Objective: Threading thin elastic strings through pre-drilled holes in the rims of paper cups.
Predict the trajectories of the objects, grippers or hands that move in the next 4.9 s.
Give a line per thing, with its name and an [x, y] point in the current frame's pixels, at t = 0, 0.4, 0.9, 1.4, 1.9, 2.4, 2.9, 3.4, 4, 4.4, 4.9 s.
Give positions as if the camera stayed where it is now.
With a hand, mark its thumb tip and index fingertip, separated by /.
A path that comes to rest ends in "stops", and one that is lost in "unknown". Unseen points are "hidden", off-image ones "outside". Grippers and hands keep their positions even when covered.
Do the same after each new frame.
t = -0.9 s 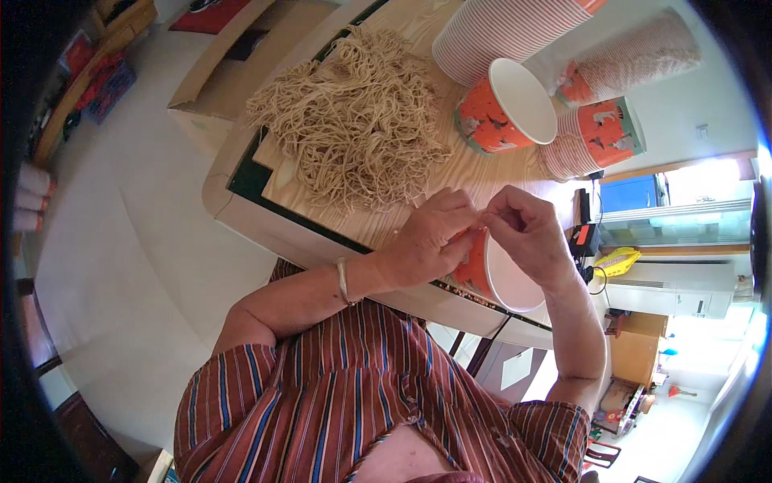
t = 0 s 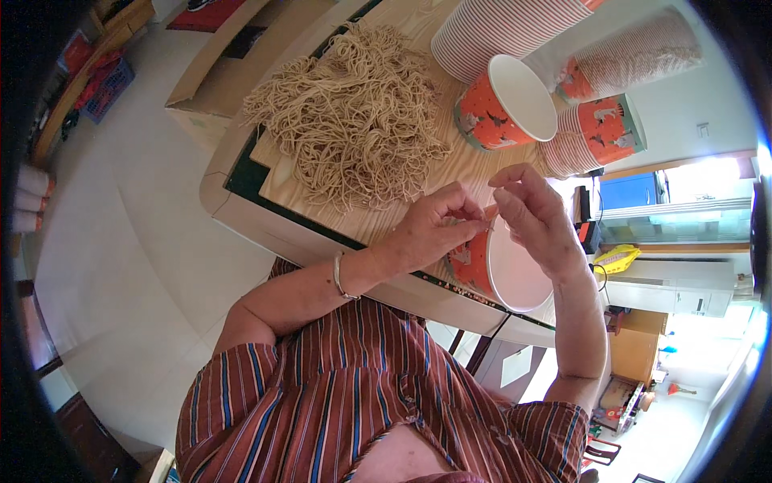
orange paper cup with white inside: [497, 263] [498, 262] [506, 177] [507, 184] [511, 183] [532, 210] [534, 244] [537, 237] [541, 232] [551, 230] [540, 225]
thin beige elastic string: [490, 220] [494, 222] [493, 224] [495, 204] [494, 216] [492, 220] [519, 205] [523, 216] [520, 225] [522, 229] [517, 215]
left hand: [480, 227]/[482, 222] [484, 238]/[480, 232] [481, 240]/[480, 231] [480, 224]/[482, 208] [481, 228]/[483, 211] [479, 222]/[492, 212] [499, 222]/[507, 203] [506, 226]/[510, 203] [500, 234]/[503, 228] [499, 234]/[501, 232] [477, 211]/[480, 203]
right hand: [496, 196]/[497, 193] [496, 192]/[501, 179] [492, 195]/[491, 182] [512, 196]/[510, 186] [511, 210]/[507, 197] [514, 225]/[513, 214] [533, 206]/[533, 193] [539, 208]/[539, 194] [538, 213]/[536, 199] [538, 223]/[535, 211] [544, 215]/[543, 204]

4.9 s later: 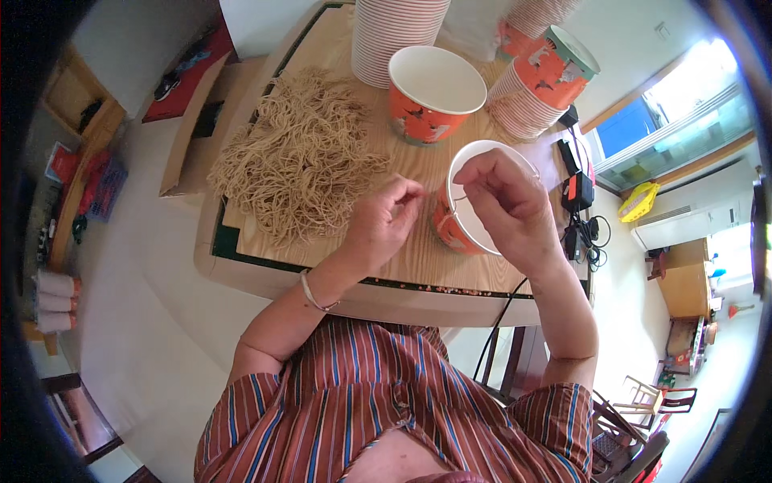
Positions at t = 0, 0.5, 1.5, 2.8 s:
orange paper cup with white inside: [485, 200] [495, 203] [486, 229] [499, 239]
thin beige elastic string: [456, 199] [452, 188] [474, 166] [509, 218]
left hand: [424, 208]/[424, 199] [448, 214]/[445, 205] [446, 182]/[436, 183] [465, 198]/[454, 205]
right hand: [473, 189]/[464, 178] [469, 192]/[462, 179] [497, 161]/[495, 167] [544, 240]/[546, 251]

